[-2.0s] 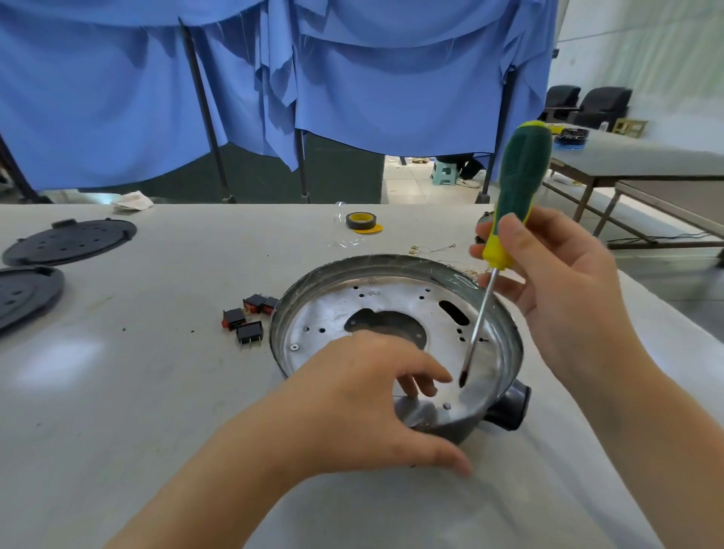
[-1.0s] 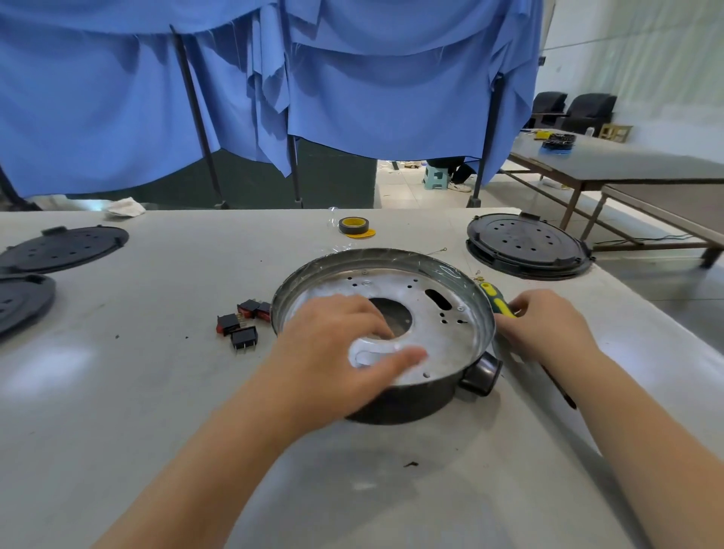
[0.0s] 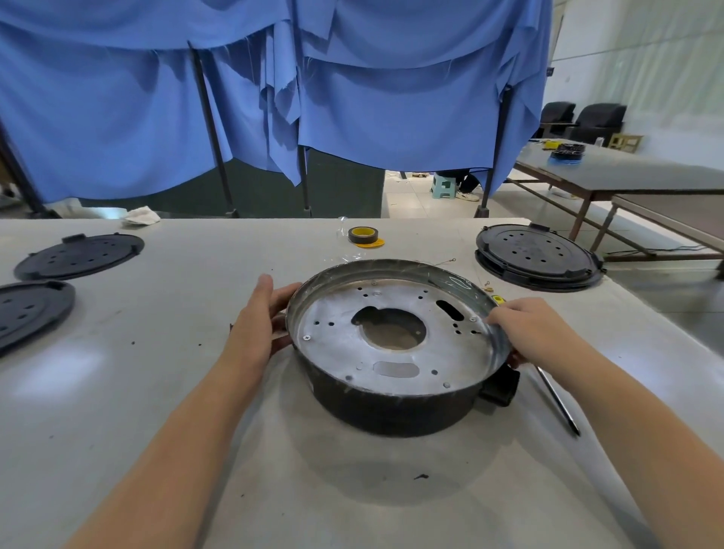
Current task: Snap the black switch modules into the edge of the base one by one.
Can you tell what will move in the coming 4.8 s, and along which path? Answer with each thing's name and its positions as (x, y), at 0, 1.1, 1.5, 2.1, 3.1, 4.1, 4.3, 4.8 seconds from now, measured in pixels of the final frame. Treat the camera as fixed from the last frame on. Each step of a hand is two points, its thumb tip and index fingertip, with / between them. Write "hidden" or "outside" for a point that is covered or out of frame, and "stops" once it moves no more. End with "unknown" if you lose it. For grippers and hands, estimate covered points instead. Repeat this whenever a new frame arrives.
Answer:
round black base with metal plate: (398, 344) (397, 278) (381, 253) (401, 268) (402, 326) (400, 378) (398, 374) (389, 340)
left hand: (271, 275)/(314, 288) (280, 285)/(268, 262) (273, 280)/(256, 271) (325, 288)/(303, 304) (325, 295)/(309, 323) (328, 311)/(321, 314) (314, 317)/(319, 318) (311, 312)/(306, 308)
right hand: (495, 323)/(499, 331) (475, 331)/(491, 336) (511, 244)/(479, 298) (479, 271)/(475, 273) (470, 289)/(468, 320) (469, 314)/(475, 340) (462, 303)/(462, 325) (443, 314)/(452, 263)

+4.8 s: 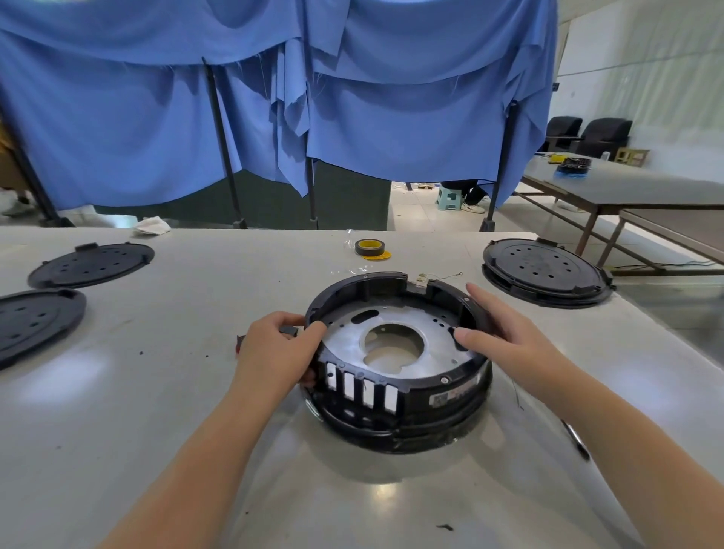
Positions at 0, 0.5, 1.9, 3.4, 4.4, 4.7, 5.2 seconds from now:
black switch module with red rocker: (288, 332) (273, 330) (297, 310) (400, 410) (405, 401) (404, 393) (402, 395)
left hand: (318, 325)/(313, 322) (282, 320)/(278, 310) (299, 313)/(306, 303) (395, 407)/(420, 403) (412, 425)/(421, 379) (406, 410)/(416, 377) (407, 409)/(412, 378)
right hand: (451, 330)/(460, 279) (459, 334)/(454, 293) (460, 335)/(450, 296) (425, 338)/(463, 372) (419, 354)/(431, 380) (416, 354)/(434, 383) (419, 355)/(436, 384)

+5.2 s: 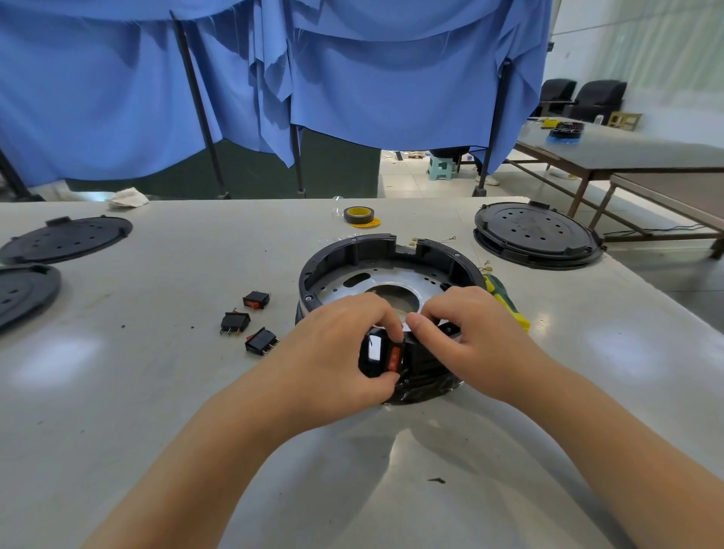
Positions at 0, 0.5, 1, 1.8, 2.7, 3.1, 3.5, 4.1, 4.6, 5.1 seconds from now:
black switch module with red rocker: (394, 357) (396, 356) (394, 357) (397, 357) (396, 354) (401, 353) (412, 345) (410, 341) hidden hidden
black switch module with red rocker: (261, 341) (261, 341) (261, 341) (261, 341) (261, 341) (261, 341) (268, 337) (277, 333) (283, 330) (324, 306)
left hand: (398, 370)/(404, 338) (403, 369)/(407, 337) (401, 370)/(399, 344) (396, 349)/(403, 331) (383, 355)/(402, 334) (391, 340)/(409, 321) (329, 275)/(334, 262) (260, 330)/(250, 331) (285, 330)/(286, 326) (324, 308)/(335, 293)
right hand: (410, 316)/(428, 345) (410, 314)/(427, 347) (408, 313)/(426, 346) (400, 349)/(416, 347) (402, 359)/(426, 357) (404, 338)/(423, 349) (416, 331)/(430, 339) (409, 327)/(432, 340) (406, 334)/(395, 319) (404, 339)/(389, 320)

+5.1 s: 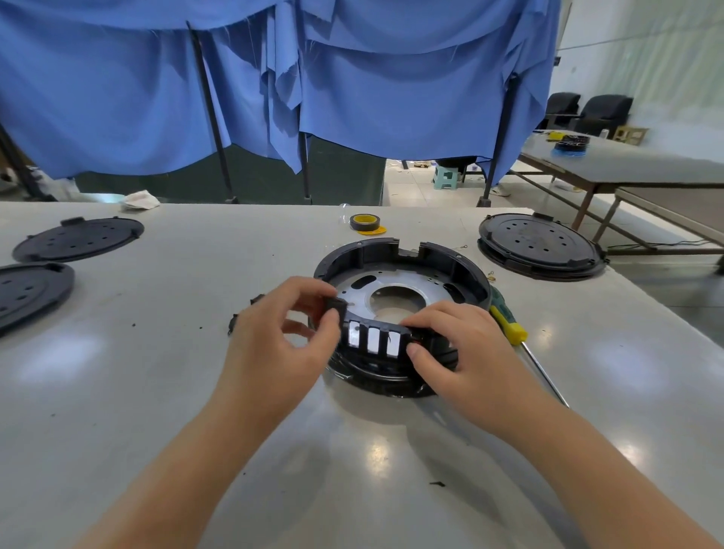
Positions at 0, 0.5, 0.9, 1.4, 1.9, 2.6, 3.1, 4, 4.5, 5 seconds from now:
black switch module with red rocker: (334, 309) (386, 347) (391, 352) stops
black switch module with red rocker: (233, 324) (233, 324) (233, 324) (233, 324) (233, 324) (233, 324) (233, 324) (233, 324) (233, 324) (258, 314)
left hand: (331, 312)/(343, 297) (390, 359)/(387, 336) (402, 366)/(394, 342) (402, 357)/(392, 342) (394, 356)/(385, 333) (382, 339)/(383, 321) (383, 333)/(382, 319) (384, 342)/(382, 326) (329, 294)/(327, 275) (276, 334)/(286, 316)

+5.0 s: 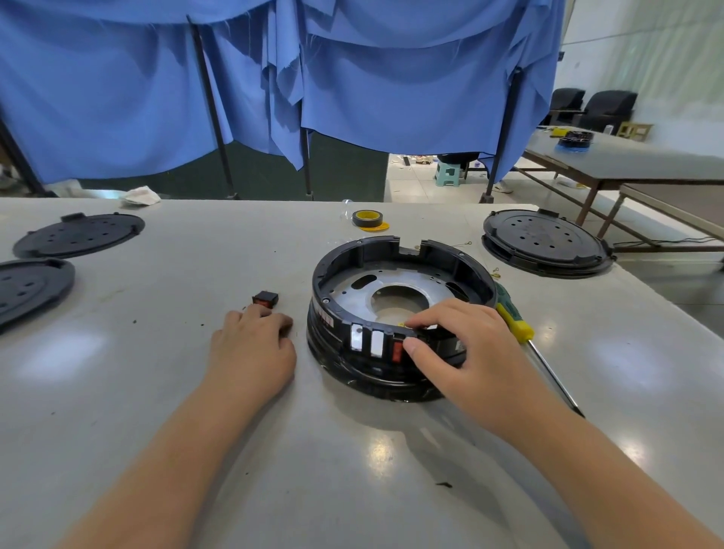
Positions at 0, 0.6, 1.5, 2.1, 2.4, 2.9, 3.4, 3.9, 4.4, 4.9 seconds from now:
black switch module with red rocker: (397, 350) (397, 350) (398, 348) (399, 348) (398, 349) (412, 355) (419, 352) (420, 351) (421, 350) (420, 360)
black switch module with red rocker: (265, 311) (289, 300) (369, 350) (377, 348) (375, 346) (390, 351) (400, 357) stops
left hand: (278, 331)/(288, 313) (306, 295)/(308, 289) (392, 355)/(375, 340) (402, 361)/(370, 350) (374, 361)/(370, 352) (390, 365)/(383, 326) (401, 370)/(390, 335) (405, 368)/(395, 332) (397, 361)/(397, 331) (399, 360)/(392, 332)
right hand: (406, 340)/(400, 326) (405, 340)/(399, 324) (405, 339)/(400, 325) (406, 336)/(399, 324) (407, 337)/(402, 327) (421, 344)/(412, 332) (408, 360)/(409, 334) (400, 360)/(410, 337) (410, 358)/(408, 337) (400, 384)/(399, 340)

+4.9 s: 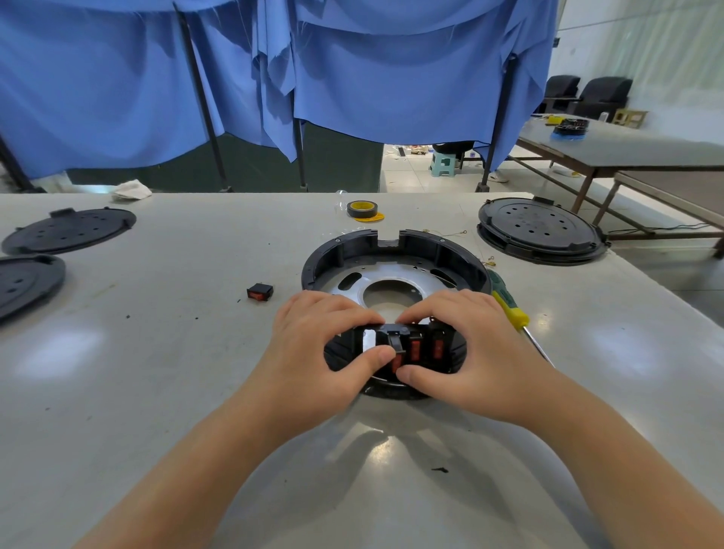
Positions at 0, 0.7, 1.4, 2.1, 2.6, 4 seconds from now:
left hand: (395, 348)/(388, 321) (392, 361)/(386, 360) (389, 346)/(386, 350) (387, 336)/(388, 318) (381, 360)/(382, 325) (380, 354)/(381, 322)
right hand: (396, 372)/(394, 328) (398, 354)/(388, 337) (398, 341)/(392, 327) (401, 335)/(401, 326) (401, 365)/(394, 326) (401, 354)/(393, 326)

